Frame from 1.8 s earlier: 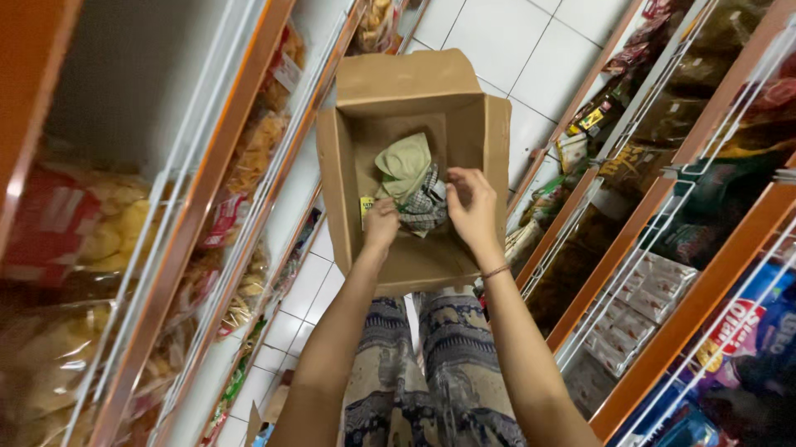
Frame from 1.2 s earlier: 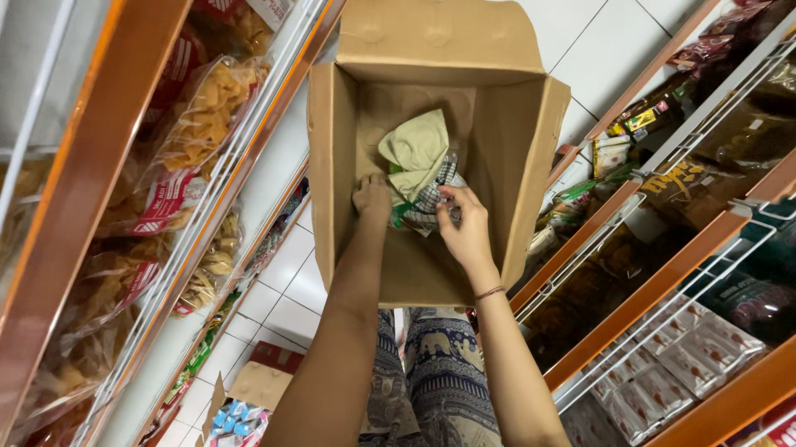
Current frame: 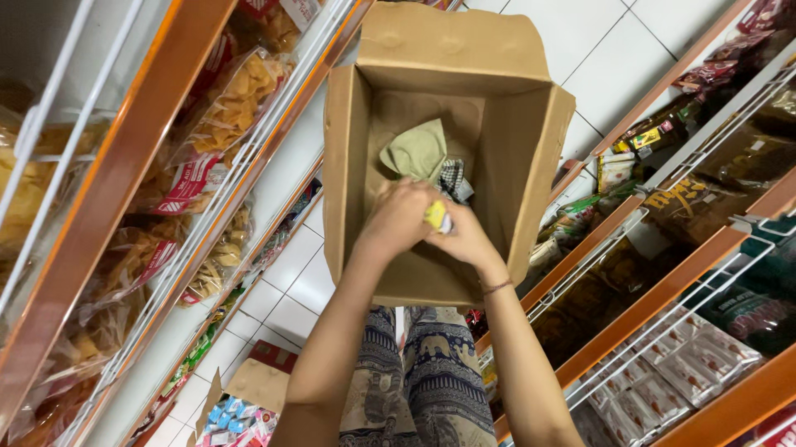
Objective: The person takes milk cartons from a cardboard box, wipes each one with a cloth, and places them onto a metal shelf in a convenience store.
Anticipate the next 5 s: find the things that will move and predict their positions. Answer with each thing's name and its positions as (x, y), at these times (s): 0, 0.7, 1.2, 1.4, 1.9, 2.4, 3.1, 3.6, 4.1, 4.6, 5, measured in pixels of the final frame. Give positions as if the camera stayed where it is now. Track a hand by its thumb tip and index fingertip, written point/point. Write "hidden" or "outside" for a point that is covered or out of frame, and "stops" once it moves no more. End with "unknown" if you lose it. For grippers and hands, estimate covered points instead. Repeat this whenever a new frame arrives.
yellow Ultra Milk carton: (438, 217) (488, 253) (528, 299) (570, 346) outside outside outside outside outside stops
pale green cloth: (417, 151) (417, 148) (558, 290) outside (537, 443) (370, 394) (425, 393) (446, 279) (439, 375) (528, 340) (436, 318)
left hand: (432, 226)/(442, 200) (411, 147)/(416, 138) (556, 363)/(589, 284) outside outside outside outside/(455, 393) outside/(477, 386) outside/(452, 416) outside (453, 419)/(473, 346)
right hand: (423, 234)/(426, 199) (490, 245)/(480, 233) (530, 311)/(512, 249) (607, 376)/(545, 289) (598, 434)/(505, 325) outside/(544, 387) outside/(685, 412) outside/(535, 361) outside/(605, 289) (581, 371)/(520, 290) outside/(673, 344)

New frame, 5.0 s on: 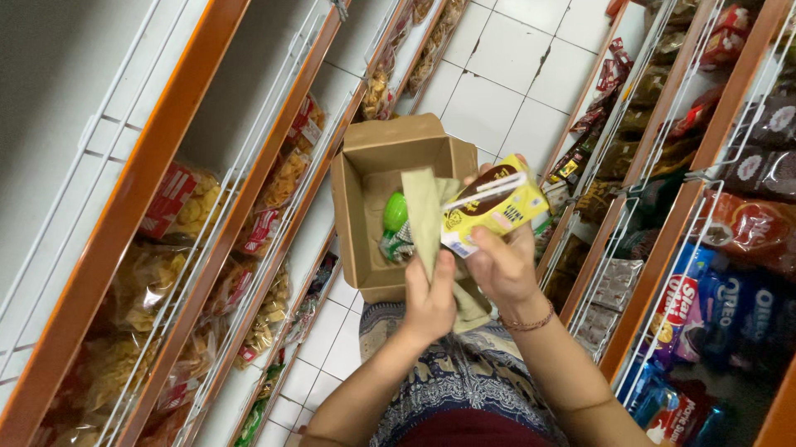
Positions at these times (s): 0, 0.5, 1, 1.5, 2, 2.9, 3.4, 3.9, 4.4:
yellow Ultra Milk carton: (495, 206) (520, 206) (505, 240) (510, 248) hidden hidden (482, 237) (486, 222) (495, 235)
pale green cloth: (435, 242) (410, 223) (384, 203) (375, 233) stops
black-and-white checkered cloth: (399, 245) (399, 245) (399, 245) (423, 174) (420, 197) (398, 298) (393, 267) (413, 247) (428, 254)
left hand: (447, 251)/(449, 226) (396, 204)/(405, 198) (413, 219)/(400, 194) (418, 229)/(424, 220) (443, 270)/(421, 232) (458, 301)/(444, 262) (442, 288)/(445, 263) (453, 301)/(449, 266) (451, 286)/(445, 267)
right hand: (479, 229)/(501, 163) (492, 214)/(535, 176) (491, 246)/(500, 230) (503, 247)/(499, 230) (485, 250)/(474, 224) (453, 271)/(441, 240) (479, 254)/(480, 214) (499, 240)/(469, 215) (539, 234)/(487, 203)

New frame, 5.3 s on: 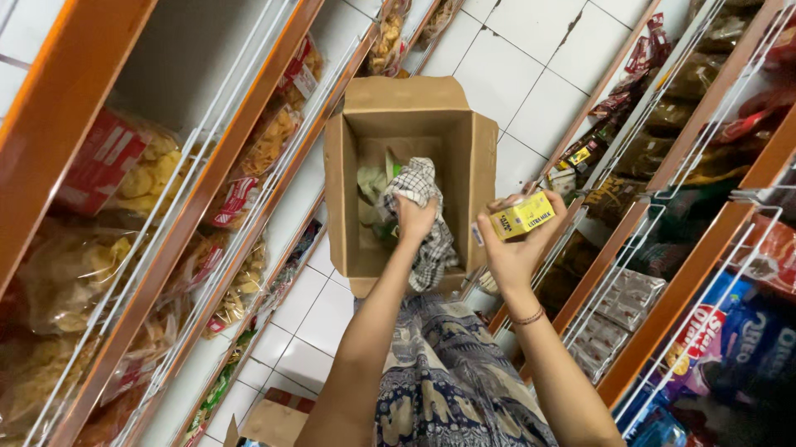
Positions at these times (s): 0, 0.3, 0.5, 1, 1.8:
yellow Ultra Milk carton: (517, 219) (500, 216) (475, 205) (377, 246) hidden
black-and-white checkered cloth: (418, 214) (403, 195) (407, 253) stops
left hand: (436, 194)/(399, 182) (433, 203)/(412, 185) (430, 207)/(430, 187) (361, 325)/(318, 252) unknown
right hand: (478, 217)/(539, 191) (471, 220)/(522, 187) (480, 224)/(500, 170) (391, 279)/(413, 167) unknown

